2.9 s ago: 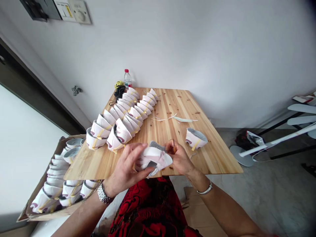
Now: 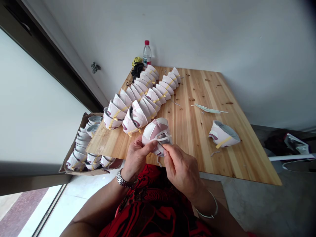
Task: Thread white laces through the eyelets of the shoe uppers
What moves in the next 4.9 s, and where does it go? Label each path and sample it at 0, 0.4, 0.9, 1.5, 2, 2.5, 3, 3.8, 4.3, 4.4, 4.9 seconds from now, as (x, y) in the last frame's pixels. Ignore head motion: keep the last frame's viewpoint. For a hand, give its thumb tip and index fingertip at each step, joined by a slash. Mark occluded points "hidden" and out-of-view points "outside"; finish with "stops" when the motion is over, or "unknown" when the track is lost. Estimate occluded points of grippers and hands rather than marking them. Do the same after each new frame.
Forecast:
pink and white shoe upper: (156, 135) (157, 136) (158, 137) (159, 135) (164, 138) (167, 137) (166, 131) (179, 145) (174, 144) (174, 144) (170, 136)
wooden-handled lacing awl: (162, 146) (163, 144) (164, 145) (165, 143) (168, 141) (180, 138) (196, 134) (192, 142) (200, 134) (200, 134) (195, 148)
white shoelace: (162, 138) (164, 139) (166, 140) (163, 152) (166, 140) (177, 142) (193, 137) (215, 158) (206, 142) (206, 141) (200, 135)
left hand: (158, 142)/(157, 138) (158, 142)/(158, 137) (160, 143)/(159, 139) (162, 144)/(165, 141) (164, 140)/(161, 147) (168, 135)/(165, 143) (164, 126)/(163, 125) (178, 146)/(174, 141) (170, 145)/(169, 142) (170, 145)/(169, 141) (167, 144)/(165, 140)
right hand: (167, 153)/(161, 146) (170, 152)/(163, 143) (171, 152)/(163, 144) (169, 146)/(163, 142) (169, 146)/(165, 149) (170, 137)/(169, 140) (188, 137)/(187, 134) (183, 146)/(181, 150) unknown

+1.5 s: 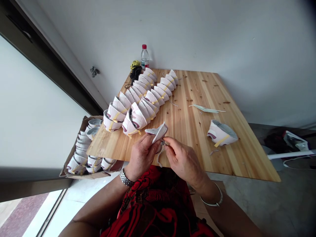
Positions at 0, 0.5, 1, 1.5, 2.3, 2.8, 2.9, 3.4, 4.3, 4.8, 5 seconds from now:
pink and white shoe upper: (158, 136) (163, 138) (167, 137) (165, 131) (178, 144) (173, 144) (173, 144) (169, 136) (175, 145) (179, 152) (176, 144)
wooden-handled lacing awl: (164, 143) (167, 141) (178, 138) (193, 133) (190, 142) (198, 134) (199, 133) (193, 147) (186, 146) (194, 147) (199, 148)
white shoelace: (160, 150) (162, 140) (166, 142) (170, 135) (184, 152) (186, 140) (186, 139) (177, 135) (179, 132) (189, 137) (198, 138)
left hand: (161, 144)/(164, 141) (163, 140)/(160, 147) (167, 135)/(164, 143) (163, 126)/(162, 126) (177, 145)/(173, 141) (169, 145)/(169, 142) (169, 145)/(168, 141) (166, 144)/(165, 140) (174, 156)/(172, 137) (182, 156)/(180, 148) (177, 151)/(176, 145)
right hand: (168, 146)/(163, 142) (168, 146)/(165, 149) (169, 137)/(168, 140) (186, 136)/(185, 133) (181, 145)/(180, 150) unknown

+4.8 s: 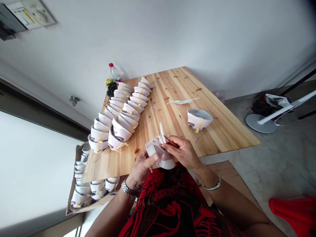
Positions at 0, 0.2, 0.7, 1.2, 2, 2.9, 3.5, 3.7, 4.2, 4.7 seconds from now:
pink and white shoe upper: (160, 152) (157, 145) (163, 157) (159, 154) (152, 152) (147, 148) (149, 144) (150, 141) (151, 145) (154, 143)
wooden-handled lacing awl: (171, 142) (174, 142) (174, 146) (173, 148) (173, 158) (154, 152) (156, 147) (158, 144) (157, 142) (164, 146)
white shoelace: (162, 136) (169, 135) (164, 138) (164, 144) (157, 155) (153, 156) (152, 159) (151, 161) (151, 164) (179, 165)
left hand: (161, 155)/(161, 148) (158, 151)/(157, 146) (162, 154)/(164, 149) (161, 153)/(160, 148) (154, 150)/(152, 146) (150, 151)/(149, 150) (155, 150)/(154, 147) (157, 148)/(156, 146) (152, 139)/(154, 141) (157, 144)/(157, 147)
right hand: (162, 145)/(164, 147) (166, 146)/(165, 149) (166, 150)/(166, 152) (164, 150)/(169, 155) (166, 174)/(167, 170) (162, 156)/(155, 152) (161, 152)/(158, 152) (160, 149)/(160, 152) (161, 146)/(155, 146) (163, 147)/(165, 150)

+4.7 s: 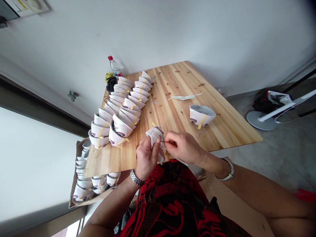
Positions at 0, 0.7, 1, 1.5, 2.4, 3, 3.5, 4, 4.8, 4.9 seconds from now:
pink and white shoe upper: (156, 140) (156, 138) (143, 137) (156, 154) (157, 146) (152, 139) (152, 142) (149, 141) stops
wooden-handled lacing awl: (165, 142) (169, 142) (171, 142) (171, 139) (180, 142) (173, 143) (170, 140) (174, 140) (155, 145) (155, 145)
white shoelace: (181, 161) (166, 150) (161, 147) (171, 167) (166, 151) (157, 146) (157, 142) (159, 146) (153, 143) (153, 143)
left hand: (158, 140)/(159, 144) (161, 139)/(160, 146) (145, 131)/(146, 130) (158, 143)/(158, 140) (156, 151)/(157, 144) (155, 147)/(155, 143) (151, 144)/(152, 142) (147, 143)/(148, 142) (150, 145)/(150, 145) (151, 145)/(151, 145)
right hand: (165, 143)/(166, 146) (161, 142)/(162, 148) (169, 143)/(166, 141) (161, 147)/(161, 149) (172, 146)/(167, 143) (165, 148)/(164, 149) (165, 143)/(168, 148) (169, 144)/(165, 139) (160, 147)/(155, 147) (160, 146)/(155, 147)

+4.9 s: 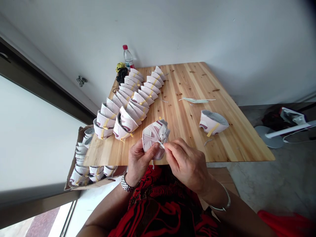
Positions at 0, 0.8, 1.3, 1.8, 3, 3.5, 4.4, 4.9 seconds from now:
pink and white shoe upper: (156, 138) (153, 136) (156, 136) (156, 137) (164, 153) (161, 143) (166, 145) (163, 144)
wooden-handled lacing awl: (163, 145) (164, 139) (165, 140) (166, 140) (184, 128) (175, 146) (176, 142) (182, 140)
white shoelace: (161, 143) hidden hidden (162, 142) (169, 155) (164, 144) (168, 139) (167, 145)
left hand: (158, 145)/(157, 144) (160, 140)/(158, 149) (163, 139)/(158, 148) (155, 135)/(153, 138) (162, 149)/(163, 142) (161, 141)/(160, 136) (167, 145)/(166, 141) (163, 142)/(162, 135)
right hand: (168, 148)/(163, 148) (165, 142)/(164, 146) (165, 140)/(163, 144) (172, 142)/(168, 142) (178, 133)/(180, 136) (166, 149)/(167, 152) (173, 146)/(178, 149) (172, 145)/(172, 145)

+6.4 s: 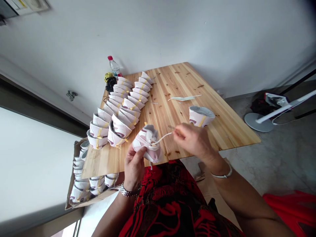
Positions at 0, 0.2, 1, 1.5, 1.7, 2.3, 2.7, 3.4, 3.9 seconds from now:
pink and white shoe upper: (147, 143) (142, 141) (164, 157) (163, 144) (162, 144) (157, 145) (155, 146) (147, 141) (146, 141)
wooden-handled lacing awl: (175, 130) (185, 130) (177, 142) (172, 151) (172, 149) (175, 145) (171, 145) (162, 150) (158, 148)
white shoelace: (161, 138) (151, 134) (164, 151) (166, 141) (164, 142) (163, 146) (162, 147) (159, 142) (159, 143)
left hand: (145, 147)/(143, 144) (138, 146)/(136, 139) (158, 160)/(168, 157) (165, 151)/(166, 143) (168, 151)/(166, 143) (162, 153)/(161, 147) (163, 154)/(161, 149) (155, 149)/(152, 145) (155, 152)/(153, 151)
right hand: (176, 131)/(177, 134) (177, 131)/(180, 135) (169, 151)/(165, 147) (174, 147)/(165, 143) (173, 148)/(163, 144) (167, 151)/(171, 153) (166, 151)/(171, 153) (168, 157)/(161, 153) (165, 155)/(159, 151)

